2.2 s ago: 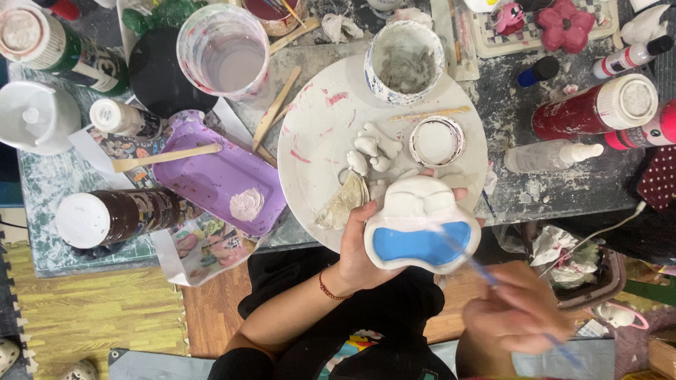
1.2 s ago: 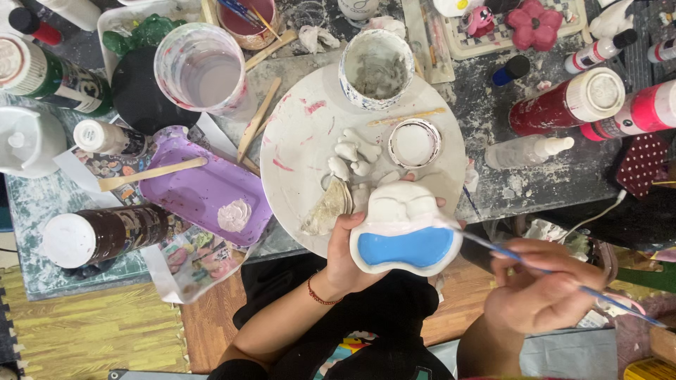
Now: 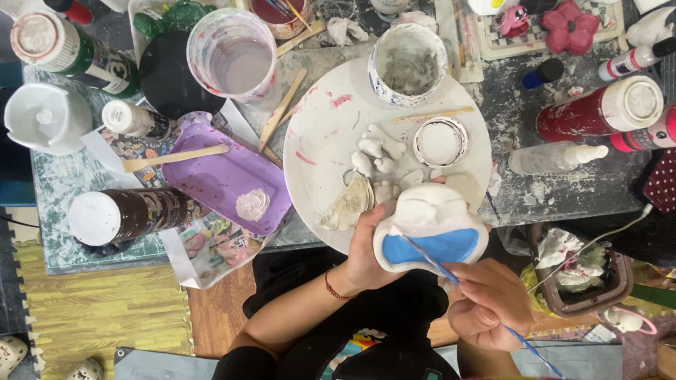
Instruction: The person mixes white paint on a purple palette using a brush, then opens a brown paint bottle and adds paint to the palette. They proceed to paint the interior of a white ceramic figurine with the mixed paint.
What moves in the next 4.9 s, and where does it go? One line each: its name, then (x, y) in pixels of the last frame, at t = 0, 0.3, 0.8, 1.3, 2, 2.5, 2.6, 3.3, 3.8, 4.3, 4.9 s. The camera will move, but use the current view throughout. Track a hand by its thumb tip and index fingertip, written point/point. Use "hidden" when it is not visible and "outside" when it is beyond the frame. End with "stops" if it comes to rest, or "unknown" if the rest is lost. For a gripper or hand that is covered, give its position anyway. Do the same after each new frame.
thin blue paintbrush: (477, 301) (494, 309) (506, 301) (466, 304) (453, 300) (450, 305) (452, 304) (454, 305) (452, 305) (458, 306) (448, 295)
left hand: (382, 202)/(441, 186) (382, 203)/(440, 187) (384, 206)/(444, 192) (385, 205)/(445, 191) (389, 209)/(444, 182) (391, 215)/(441, 181) (390, 216)/(442, 183) (393, 216)/(444, 180) stops
right hand: (488, 304)/(481, 282) (535, 332)/(528, 309) (536, 319)/(542, 295) (488, 333)/(497, 319) (464, 327)/(475, 312) (448, 331)/(468, 317) (462, 344)/(468, 313) (473, 358)/(475, 322) (471, 342)/(473, 315) (485, 361)/(479, 322) (461, 325)/(469, 309)

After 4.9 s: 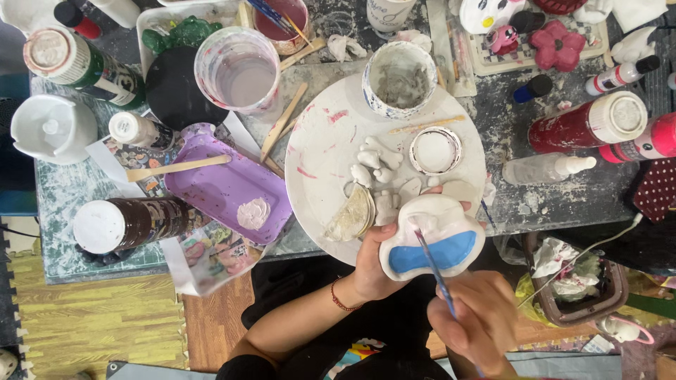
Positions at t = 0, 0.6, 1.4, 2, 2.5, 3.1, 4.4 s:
thin blue paintbrush: (448, 299) (452, 313) (484, 302) (479, 312) (461, 306) stops
left hand: (397, 224)/(444, 188) (393, 221)/(443, 185) (392, 224)/(444, 188) (394, 224)/(444, 188) (395, 224)/(443, 186) (386, 209)/(446, 188) (390, 219)/(442, 190)
right hand: (461, 328)/(468, 312) (473, 344)/(473, 325) (496, 315)/(505, 302) (506, 343)/(509, 328) (481, 331)/(490, 323) (477, 327)/(491, 321) (466, 312)/(473, 307)

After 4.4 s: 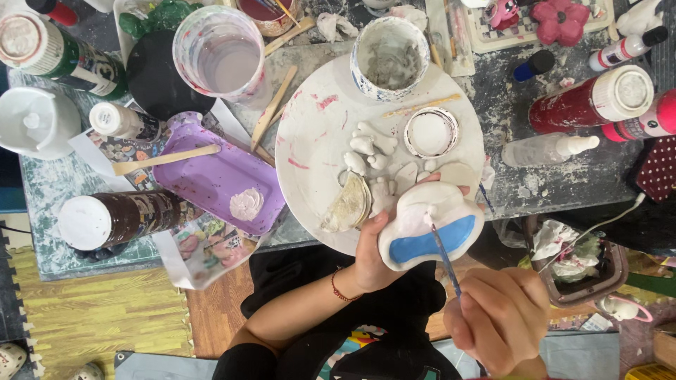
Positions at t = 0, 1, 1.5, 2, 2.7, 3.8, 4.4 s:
thin blue paintbrush: (457, 292) (512, 292) (482, 297) (479, 294) (534, 281) (497, 295) (543, 257)
left hand: (386, 209)/(441, 177) (383, 199)/(440, 175) stops
right hand: (465, 304)/(472, 298) (540, 314)/(538, 298) (507, 334)/(512, 316) (499, 323)/(505, 307) (560, 294)/(553, 274) (505, 293)/(512, 291) (561, 253)/(545, 243)

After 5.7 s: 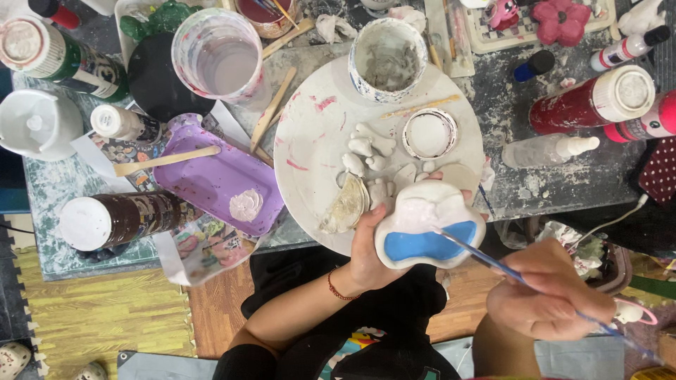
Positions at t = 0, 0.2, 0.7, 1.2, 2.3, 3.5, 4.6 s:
thin blue paintbrush: (541, 290) (559, 260) (539, 279) (560, 272) (478, 291) (531, 275) (559, 251)
right hand: (567, 288)/(565, 270) (577, 266)/(571, 240) (560, 287)/(557, 259) (570, 271)/(558, 250) (486, 281)/(489, 297) (556, 284)/(558, 262) (583, 251)/(556, 238)

